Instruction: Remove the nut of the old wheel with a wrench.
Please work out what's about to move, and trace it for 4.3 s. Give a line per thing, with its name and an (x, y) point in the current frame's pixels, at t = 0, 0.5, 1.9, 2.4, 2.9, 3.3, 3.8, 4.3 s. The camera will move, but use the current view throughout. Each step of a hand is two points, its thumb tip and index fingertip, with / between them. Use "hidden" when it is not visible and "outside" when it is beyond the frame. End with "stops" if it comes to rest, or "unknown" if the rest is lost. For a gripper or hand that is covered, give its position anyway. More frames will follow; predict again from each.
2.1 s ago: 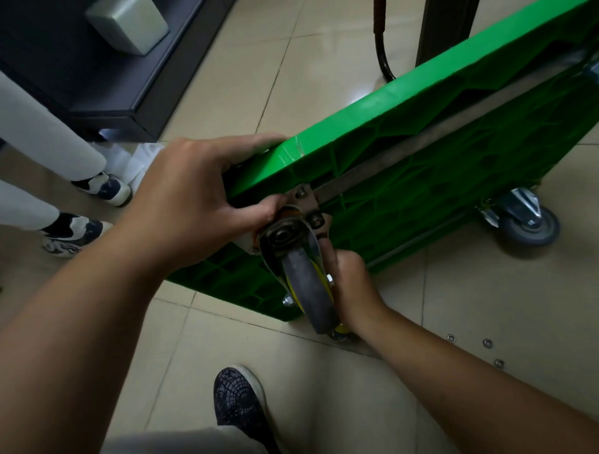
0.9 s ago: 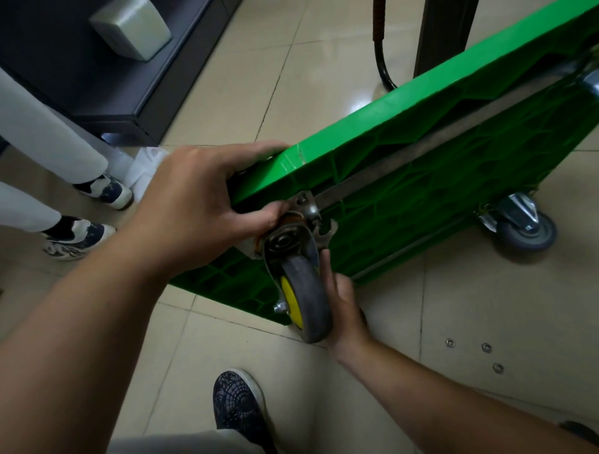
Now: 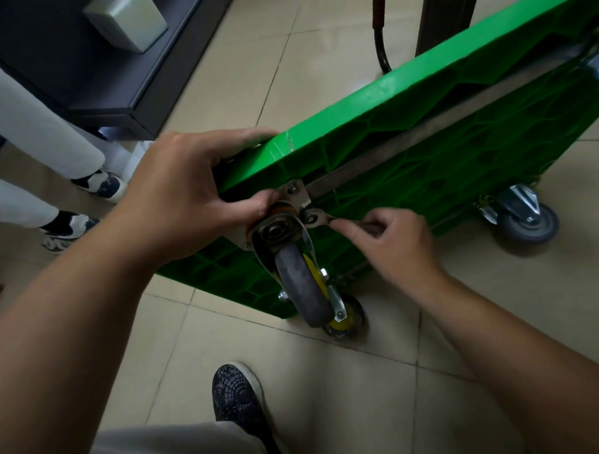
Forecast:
silver open-ended wrench: (360, 226) (366, 210) (358, 223) (360, 191) (322, 238) (322, 252) (361, 210) (358, 187)
right hand: (336, 222)/(366, 244) (347, 210)/(374, 211) (334, 218)/(360, 220) (337, 202)/(378, 179) (316, 244)/(316, 258) (316, 245)/(320, 262) (338, 211)/(370, 208) (335, 201)/(377, 174)

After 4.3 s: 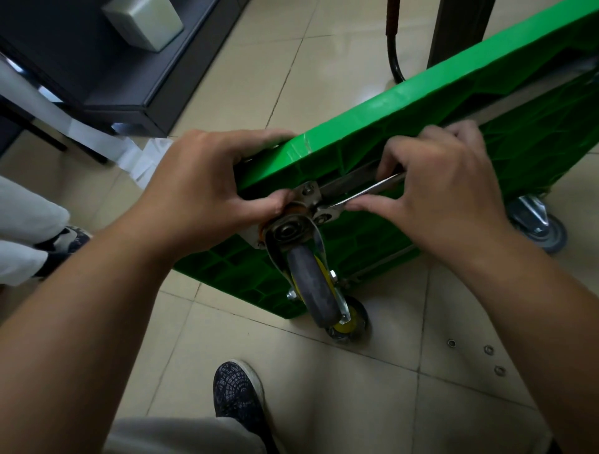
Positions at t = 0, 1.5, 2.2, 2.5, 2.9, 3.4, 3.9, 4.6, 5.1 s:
silver open-ended wrench: (370, 190) (374, 215) (395, 218) (339, 238) (330, 254) (369, 227) (369, 203) (331, 241) (340, 250)
right hand: (347, 203)/(389, 178) (354, 217)/(385, 213) (388, 203)/(395, 211) (329, 245)/(317, 252) (317, 249)/(319, 265) (345, 220)/(369, 221) (347, 214)/(388, 197) (327, 252)/(329, 274) (333, 241)/(342, 253)

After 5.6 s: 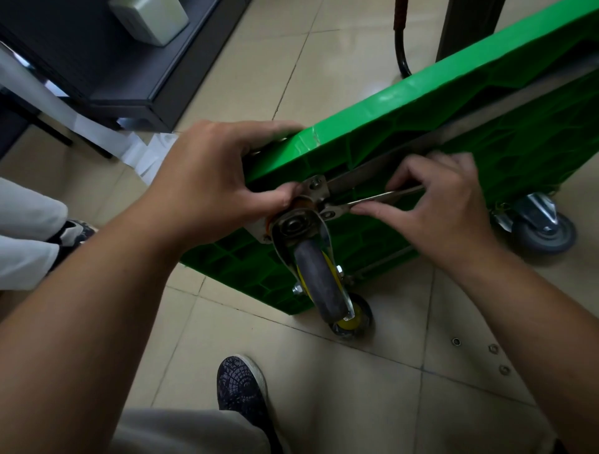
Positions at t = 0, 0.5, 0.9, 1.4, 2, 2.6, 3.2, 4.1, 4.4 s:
silver open-ended wrench: (376, 198) (387, 221) (337, 246) (377, 226) (399, 194) (337, 243) (378, 209) (352, 257) (337, 248)
right hand: (357, 206)/(396, 192) (368, 216)/(384, 220) (332, 249)/(335, 270) (354, 219)/(377, 222) (378, 197)/(409, 188) (336, 245)/(339, 265) (359, 212)/(394, 208) (348, 253)/(355, 264) (331, 241)/(334, 258)

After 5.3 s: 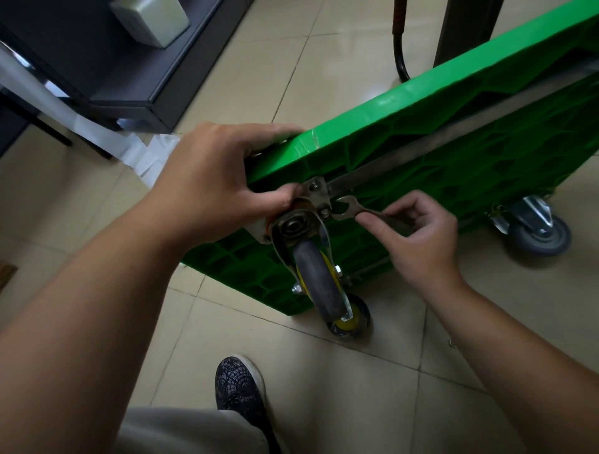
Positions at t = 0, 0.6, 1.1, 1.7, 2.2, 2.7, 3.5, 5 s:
silver open-ended wrench: (384, 218) (340, 245) (376, 205) (397, 236) (404, 326) (403, 340) (407, 364) (407, 364)
right hand: (364, 215)/(385, 215) (335, 240)/(342, 255) (355, 211)/(391, 202) (390, 234)/(403, 241) (408, 337)/(407, 333) (410, 354)/(413, 357) (381, 244)/(390, 272) (329, 217)/(338, 225)

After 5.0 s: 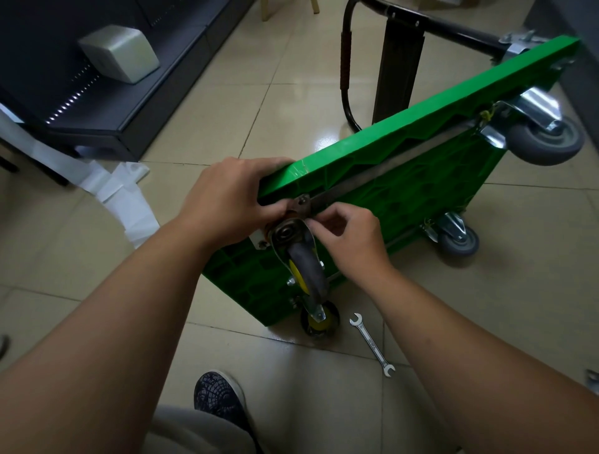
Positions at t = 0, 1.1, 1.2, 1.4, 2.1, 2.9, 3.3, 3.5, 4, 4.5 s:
small steel hex nut: (310, 219) (309, 220) (310, 220) (310, 224) (307, 221) (307, 221) (309, 223) (311, 223) (312, 223) (333, 234)
right hand: (308, 222)/(315, 228) (311, 219)/(313, 247) (308, 220)/(312, 248) (306, 227)/(315, 233) (303, 222)/(307, 234) (308, 221)/(314, 223) (303, 225)/(310, 232) (307, 232)/(313, 230) (311, 231)/(320, 227) (331, 241)/(340, 241)

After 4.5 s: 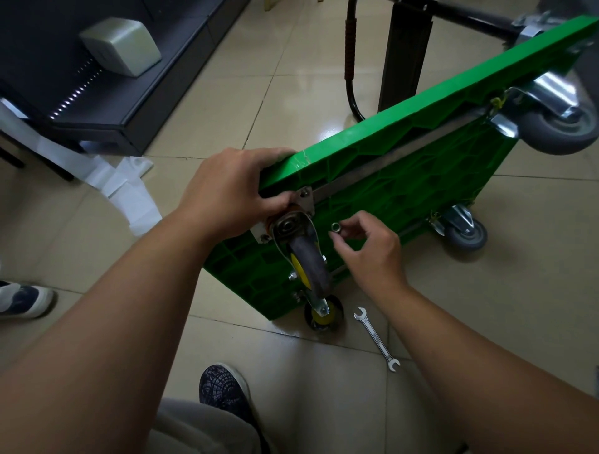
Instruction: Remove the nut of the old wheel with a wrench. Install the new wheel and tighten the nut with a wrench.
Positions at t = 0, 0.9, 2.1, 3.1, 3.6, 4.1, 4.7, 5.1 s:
worn gray swivel caster with yellow hub: (301, 251) (301, 251) (301, 251) (323, 268) outside outside (585, 306) (597, 314)
small steel hex nut: (336, 227) (393, 327) hidden (395, 335) (395, 335) hidden hidden hidden
left hand: (291, 189)/(295, 145) (295, 192)/(299, 150) (293, 193)/(296, 148) (278, 181)/(278, 134) (458, 223)/(460, 182) (576, 276)/(564, 256) (544, 294)/(530, 272) (534, 298)/(521, 276)
right hand: (334, 235)/(343, 234) (394, 332)/(398, 335) (361, 261)/(365, 272) (314, 291)/(341, 272) outside (574, 311)/outside (544, 303)/(572, 317) outside

